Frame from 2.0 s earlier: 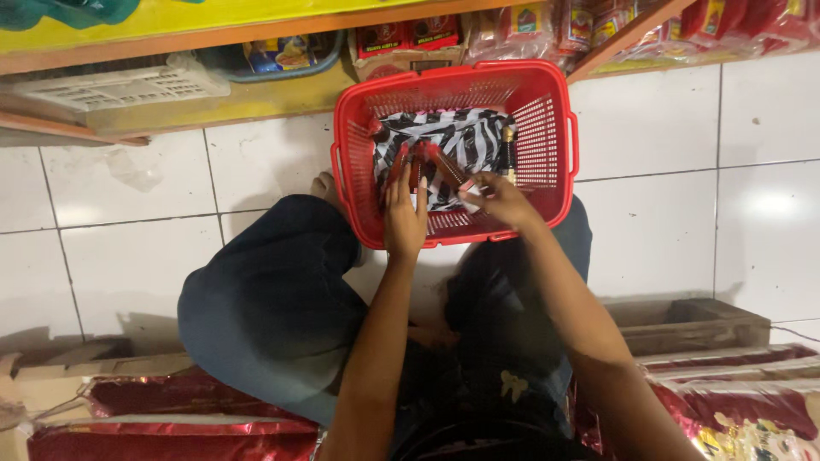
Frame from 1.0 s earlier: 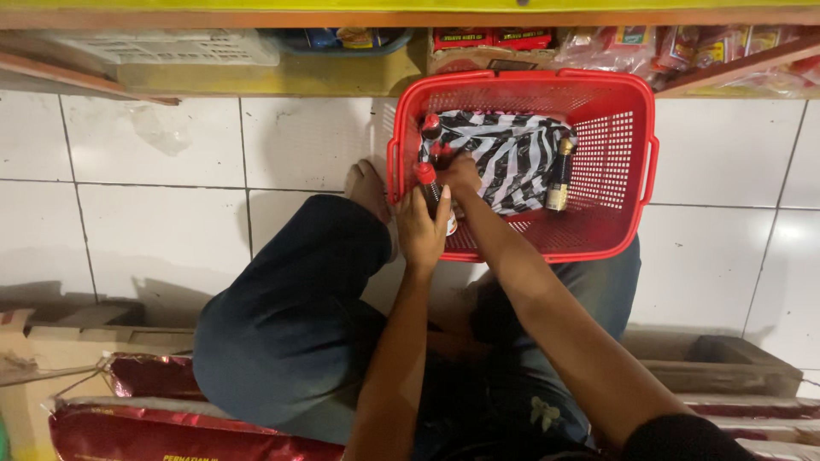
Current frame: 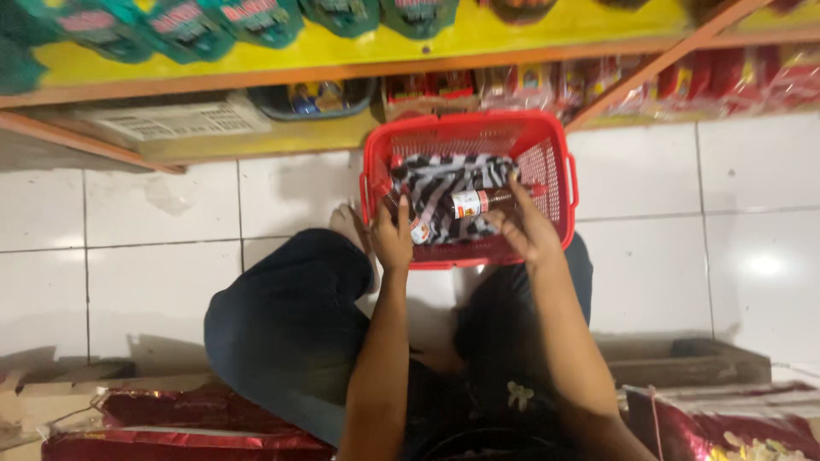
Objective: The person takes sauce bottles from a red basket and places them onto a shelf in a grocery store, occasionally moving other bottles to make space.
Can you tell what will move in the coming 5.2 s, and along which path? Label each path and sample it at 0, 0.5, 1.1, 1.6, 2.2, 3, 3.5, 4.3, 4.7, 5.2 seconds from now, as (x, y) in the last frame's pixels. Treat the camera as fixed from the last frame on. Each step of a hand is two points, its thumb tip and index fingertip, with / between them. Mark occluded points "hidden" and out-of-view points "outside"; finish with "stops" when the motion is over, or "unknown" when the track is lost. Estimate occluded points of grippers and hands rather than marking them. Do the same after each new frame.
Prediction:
red-capped brown sauce bottle: (401, 214) (401, 160) hidden hidden hidden hidden hidden hidden hidden hidden
red-capped brown sauce bottle: (489, 201) (528, 182) (539, 191) hidden hidden hidden hidden hidden hidden hidden
left hand: (402, 200)/(394, 198) (376, 118)/(408, 96) unknown
right hand: (511, 183)/(494, 185) (576, 183)/(533, 170) (581, 197)/(545, 190) unknown

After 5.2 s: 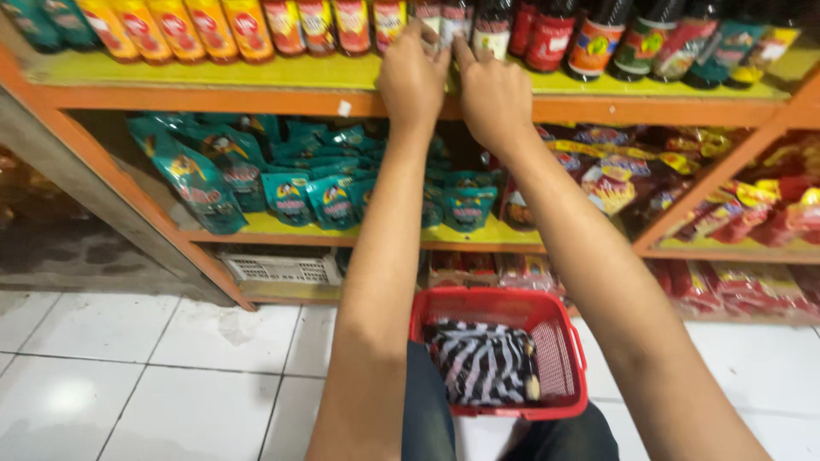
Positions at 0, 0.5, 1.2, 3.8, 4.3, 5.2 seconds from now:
gold-capped dark sauce bottle: (532, 374) (532, 374) (524, 337) hidden hidden hidden
left hand: (450, 45)/(434, 38) (480, 308)/(484, 297) (463, 370)/(459, 350) (471, 227)/(456, 199) (433, 354)/(441, 337) (427, 358)/(433, 331)
right hand: (472, 76)/(459, 36) (522, 333)/(518, 321) (502, 363)/(522, 344) (492, 105)/(512, 105) (503, 365)/(504, 351) (430, 381)/(439, 365)

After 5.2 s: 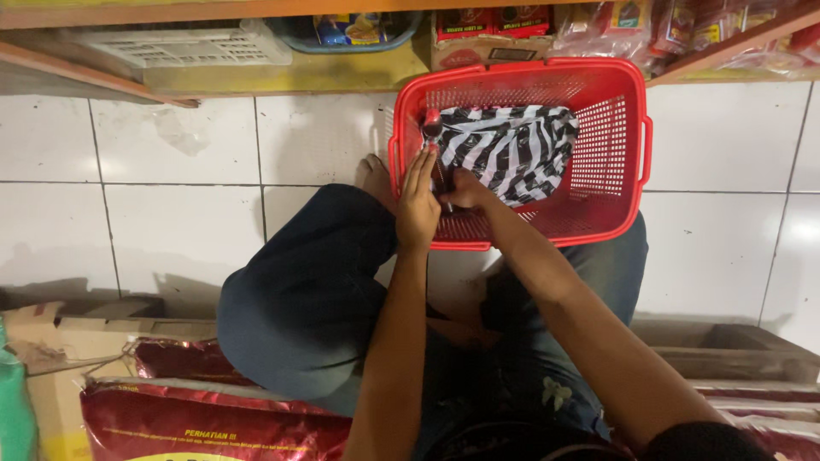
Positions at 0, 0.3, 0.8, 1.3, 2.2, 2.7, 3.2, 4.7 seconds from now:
red-capped brown sauce bottle with loose label: (438, 166) (436, 167) (448, 174) (461, 169) outside outside outside (642, 332)
left hand: (424, 189)/(432, 152) (427, 189)/(433, 156) (464, 182)/(442, 174) (469, 173)/(445, 167) (280, 456)/(270, 411) outside outside (582, 267)/(576, 150)
right hand: (432, 201)/(444, 177) (439, 198)/(450, 183) (464, 199)/(454, 174) (489, 176)/(491, 169) (309, 356)/(302, 336) (198, 457)/(201, 437) outside (570, 337)/(628, 261)

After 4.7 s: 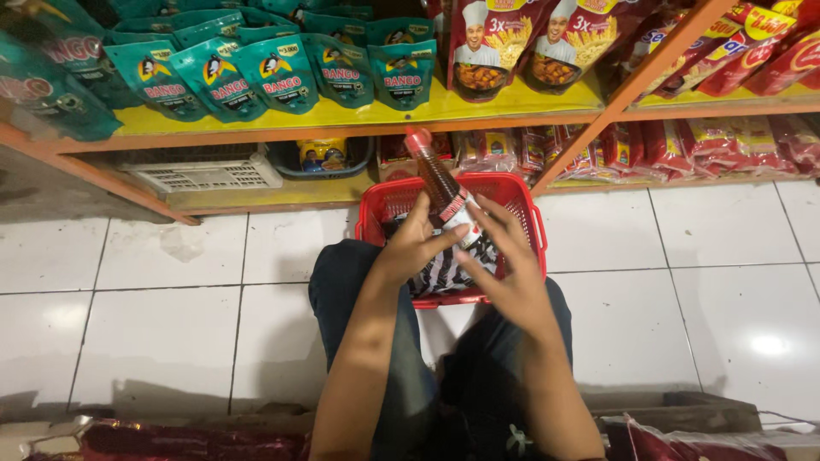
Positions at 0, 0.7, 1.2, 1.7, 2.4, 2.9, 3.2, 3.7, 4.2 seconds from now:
red-capped brown sauce bottle with loose label: (443, 192) (458, 193) (459, 196) (459, 196) (458, 193) outside outside outside outside
left hand: (465, 231)/(454, 176) (464, 235)/(450, 189) (469, 251)/(465, 196) (465, 244)/(456, 192) (453, 230)/(452, 189) (351, 67)/outside outside outside outside
right hand: (457, 259)/(470, 207) (488, 241)/(489, 213) (485, 248)/(483, 212) (488, 245)/(483, 217) (481, 247)/(474, 217) (368, 92)/(385, 19) outside outside outside

